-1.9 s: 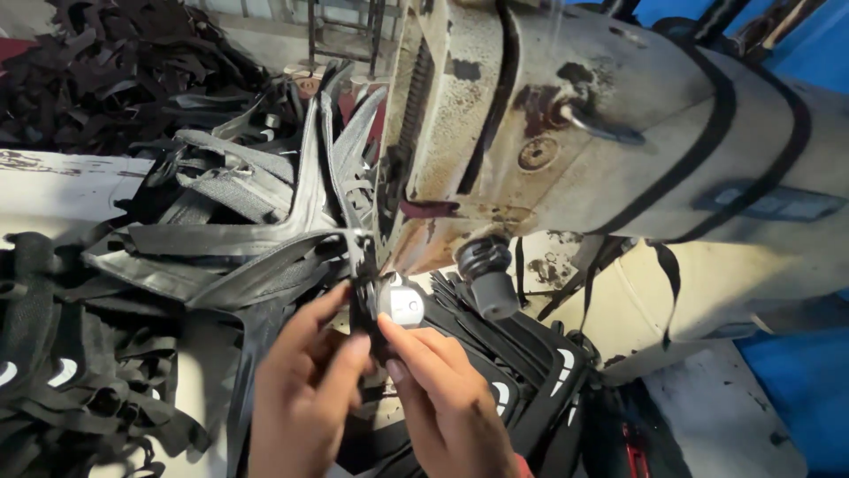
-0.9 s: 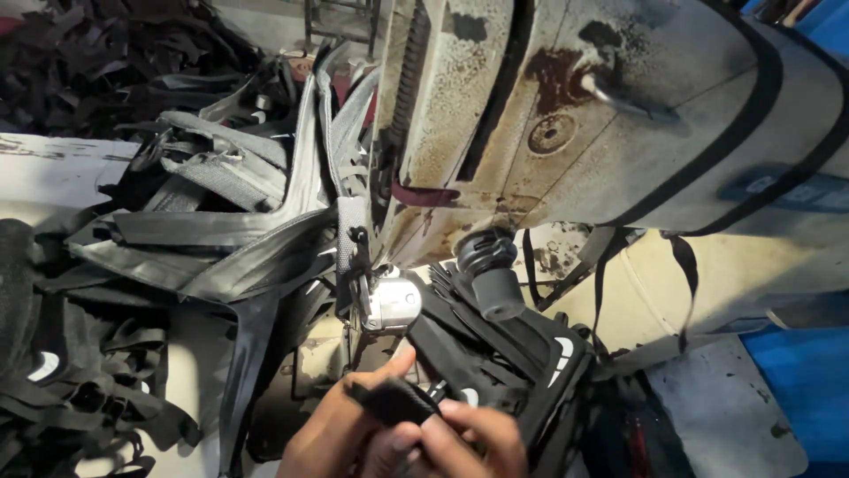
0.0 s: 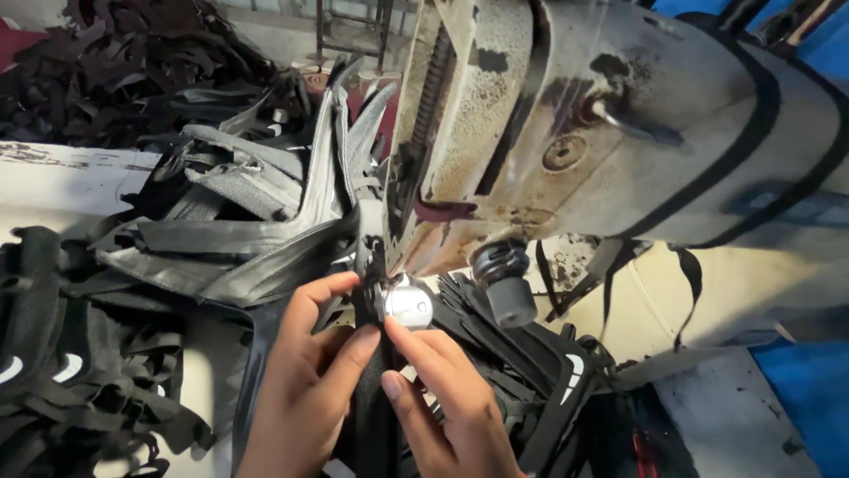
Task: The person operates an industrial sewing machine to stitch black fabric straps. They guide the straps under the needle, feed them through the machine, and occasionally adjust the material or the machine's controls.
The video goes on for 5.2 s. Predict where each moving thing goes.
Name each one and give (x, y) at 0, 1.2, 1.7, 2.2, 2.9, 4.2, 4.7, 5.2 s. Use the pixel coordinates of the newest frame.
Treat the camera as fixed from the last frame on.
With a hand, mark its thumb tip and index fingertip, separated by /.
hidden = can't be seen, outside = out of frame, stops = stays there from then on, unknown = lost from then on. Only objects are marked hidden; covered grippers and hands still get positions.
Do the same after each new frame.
black V-shaped strap: (374, 412) (359, 304) (359, 307) (368, 293) (364, 294) (362, 267) (359, 281) (355, 243)
left hand: (367, 349)/(355, 287) (351, 331)/(368, 296) (350, 340)/(343, 322) (353, 326)/(364, 296) (356, 333)/(356, 288) (366, 405)/(352, 340) (373, 440)/(352, 372) (357, 329)/(355, 280)
right hand: (390, 391)/(385, 332) (394, 387)/(388, 326) (419, 399)/(411, 340) (743, 335)/(783, 319) (610, 380)/(618, 347) (425, 444)/(425, 419) (400, 388)/(386, 336) (387, 394)/(382, 329)

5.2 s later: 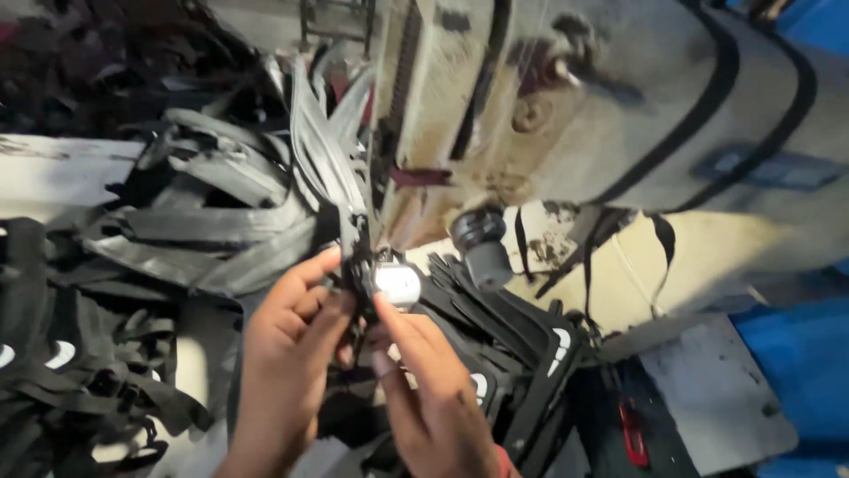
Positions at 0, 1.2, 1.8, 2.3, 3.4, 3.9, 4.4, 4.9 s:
black V-shaped strap: (338, 219) (323, 198) (323, 198) (323, 198) hidden hidden hidden hidden
black V-shaped strap: hidden (368, 367) (374, 379) (363, 370) (344, 276) (345, 273) (348, 278) (350, 292)
left hand: (345, 310)/(343, 262) (361, 383)/(337, 313) (358, 358)/(340, 318) (343, 402)/(337, 325) (353, 310)/(330, 298) (343, 307)/(353, 273) (338, 309)/(346, 277) (349, 327)/(332, 290)
right hand: (376, 374)/(370, 309) (394, 379)/(380, 328) (385, 349)/(372, 297) (385, 356)/(371, 305) (407, 369)/(403, 310) (698, 308)/(742, 290) (648, 331)/(673, 306) (371, 352)/(371, 292)

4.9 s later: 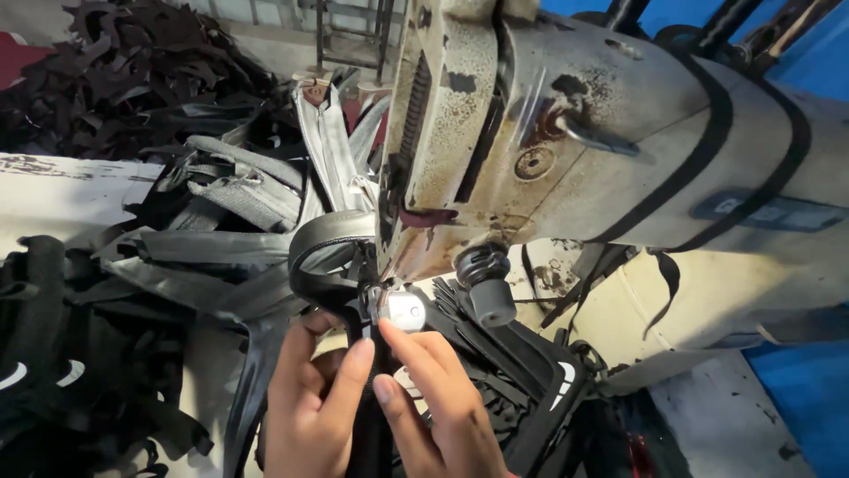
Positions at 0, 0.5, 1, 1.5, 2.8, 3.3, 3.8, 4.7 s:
black V-shaped strap: (363, 327) (354, 276) (357, 229) (345, 253) stops
bundle of black straps: (554, 380) (554, 380) (554, 380) (554, 380) (600, 406) (498, 406) (480, 373) (480, 373)
black V-shaped strap: hidden hidden hidden hidden hidden hidden (510, 383) (380, 395)
left hand: (362, 361)/(345, 323) (373, 455)/(349, 401) (369, 340)/(359, 291) outside/(414, 470) outside/(545, 425) (430, 476)/(428, 435) outside (361, 375)/(352, 322)
right hand: (384, 391)/(385, 329) (386, 399)/(381, 341) (390, 388)/(385, 328) (558, 372)/(570, 332) outside/(567, 442) outside (506, 431)/(486, 391) (396, 383)/(383, 336)

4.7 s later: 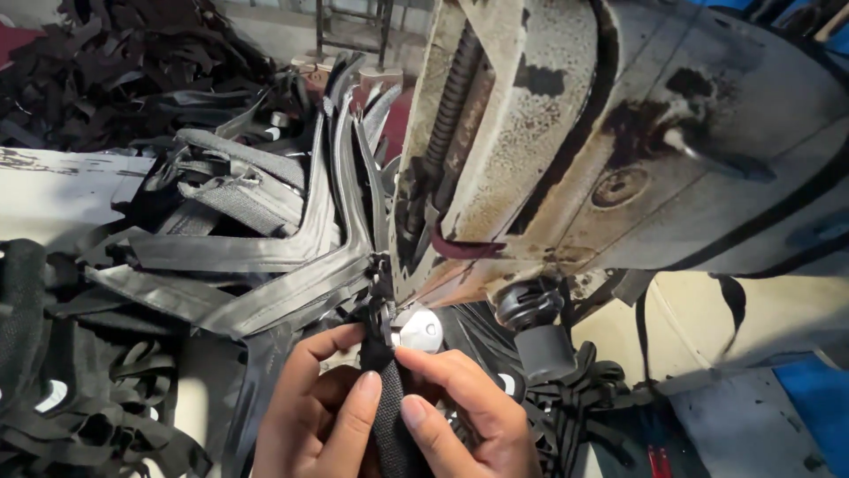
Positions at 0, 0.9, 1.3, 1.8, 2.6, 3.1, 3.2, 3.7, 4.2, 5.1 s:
black V-shaped strap: (391, 425) (401, 467) (390, 461) (380, 399) (366, 354) (370, 332) (369, 333) (373, 346) (383, 337) (350, 262)
left hand: (370, 398)/(360, 338) (368, 375)/(356, 323) outside/(369, 417) (358, 395)/(363, 321) (353, 359)/(352, 337) (366, 350)/(346, 333) (367, 352)/(353, 326) (363, 370)/(360, 332) (377, 363)/(358, 316) (369, 438)/(354, 373)
right hand: (410, 415)/(396, 361) (409, 419)/(393, 358) (406, 426)/(396, 363) (400, 429)/(396, 364) (410, 414)/(407, 345) (690, 431)/(722, 408) (780, 403)/(842, 383) (748, 374)/(808, 358) (459, 468)/(476, 402) (427, 411)/(421, 362)

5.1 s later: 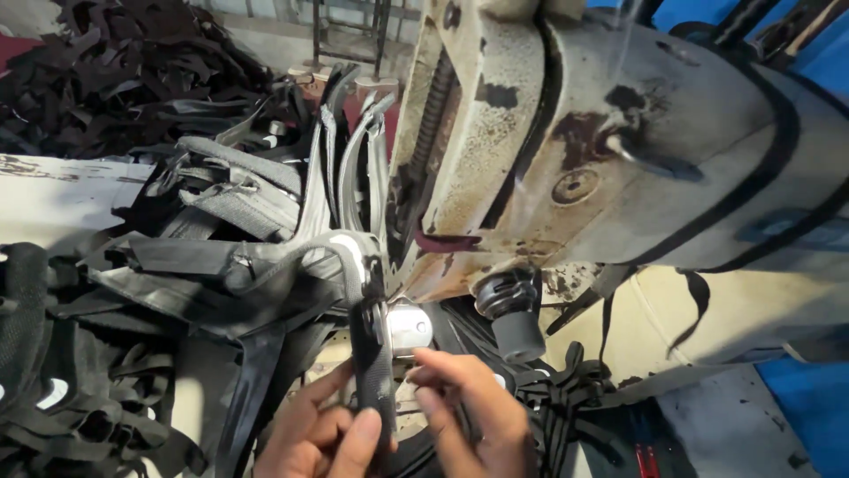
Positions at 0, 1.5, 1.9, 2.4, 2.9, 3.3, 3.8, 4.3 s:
black V-shaped strap: (352, 259) (327, 291) (327, 291) (327, 291) hidden hidden hidden hidden
black V-shaped strap: hidden (387, 429) (378, 440) (370, 390) (364, 333) (365, 340) (372, 328) (366, 345)
left hand: (369, 428)/(354, 367) (367, 368)/(357, 330) (366, 458)/(362, 406) (349, 409)/(368, 349) (359, 367)/(372, 344) (381, 373)/(363, 352) (360, 360)/(366, 335) (350, 375)/(350, 355)
right hand: (424, 399)/(419, 353) (403, 401)/(387, 351) (396, 416)/(389, 359) (398, 418)/(389, 360) (410, 402)/(404, 344) (413, 402)/(405, 336) (750, 379)/(823, 357) (719, 374)/(771, 357)

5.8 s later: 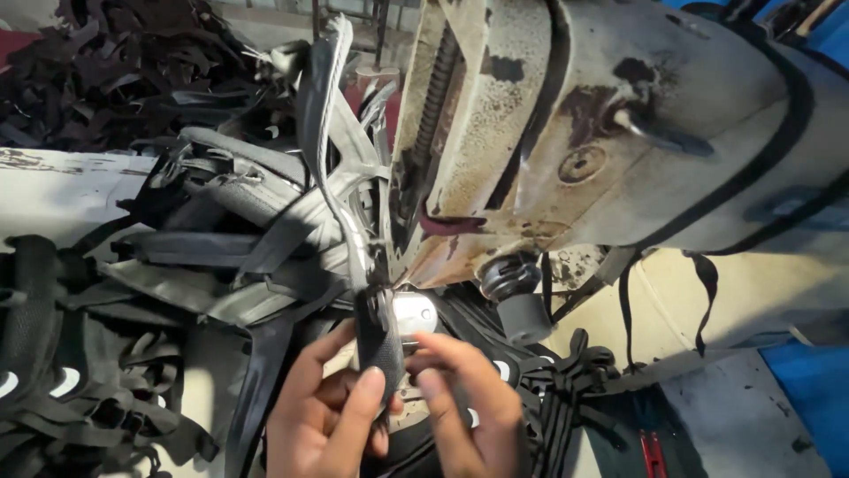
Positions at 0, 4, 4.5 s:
right hand: (425, 383)/(418, 342) (462, 296)/(451, 297) (441, 317)/(439, 322)

